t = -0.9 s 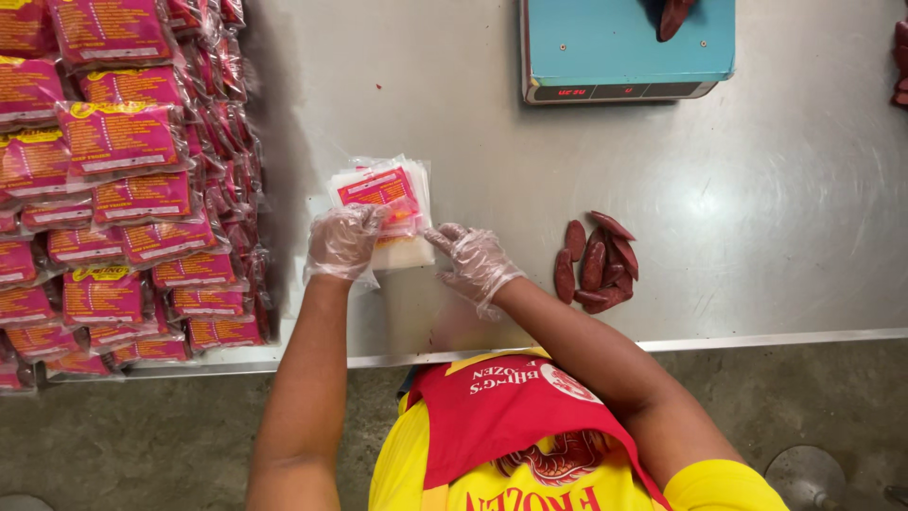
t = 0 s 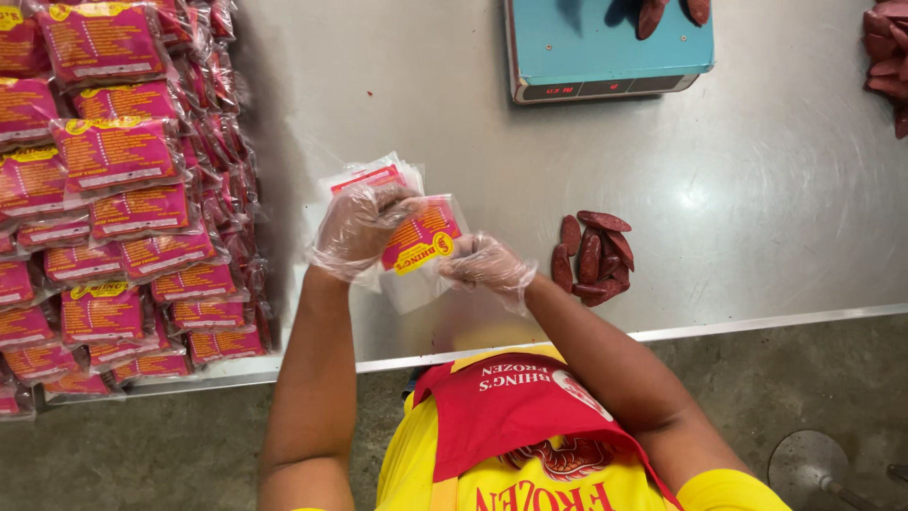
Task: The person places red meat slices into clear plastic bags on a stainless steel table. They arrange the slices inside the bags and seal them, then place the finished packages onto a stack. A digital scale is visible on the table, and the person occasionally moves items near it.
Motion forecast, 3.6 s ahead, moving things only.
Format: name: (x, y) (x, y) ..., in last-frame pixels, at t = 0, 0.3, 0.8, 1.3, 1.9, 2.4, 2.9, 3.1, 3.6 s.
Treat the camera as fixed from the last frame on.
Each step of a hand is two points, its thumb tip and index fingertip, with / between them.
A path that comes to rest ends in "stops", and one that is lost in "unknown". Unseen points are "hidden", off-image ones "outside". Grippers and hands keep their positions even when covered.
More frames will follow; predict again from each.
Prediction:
clear plastic bag with pink label: (421, 250) (480, 215) (542, 182) (664, 206) (645, 232) (652, 233) stops
red meat slice: (604, 221) (604, 221) hidden hidden (634, 280) (646, 264) hidden hidden hidden
red meat slice: (620, 248) (620, 248) (620, 248) (620, 248) (620, 248) (620, 248) (633, 260) (638, 264) (649, 274)
left hand: (421, 202)/(412, 192) (476, 241)/(469, 212) (512, 206)/(524, 184) (588, 229)/(594, 213) (606, 276)/(602, 277) (623, 267)/(611, 267) (605, 255)/(607, 238) (583, 278)/(591, 237) (624, 285)/(607, 280)
right hand: (446, 267)/(449, 264) (472, 232)/(473, 235) (568, 196)/(581, 197) (668, 219)/(659, 207) (618, 242)/(631, 241) (631, 261)/(628, 240) (636, 253)/(636, 233) (642, 250)/(646, 225) (638, 249)/(648, 216)

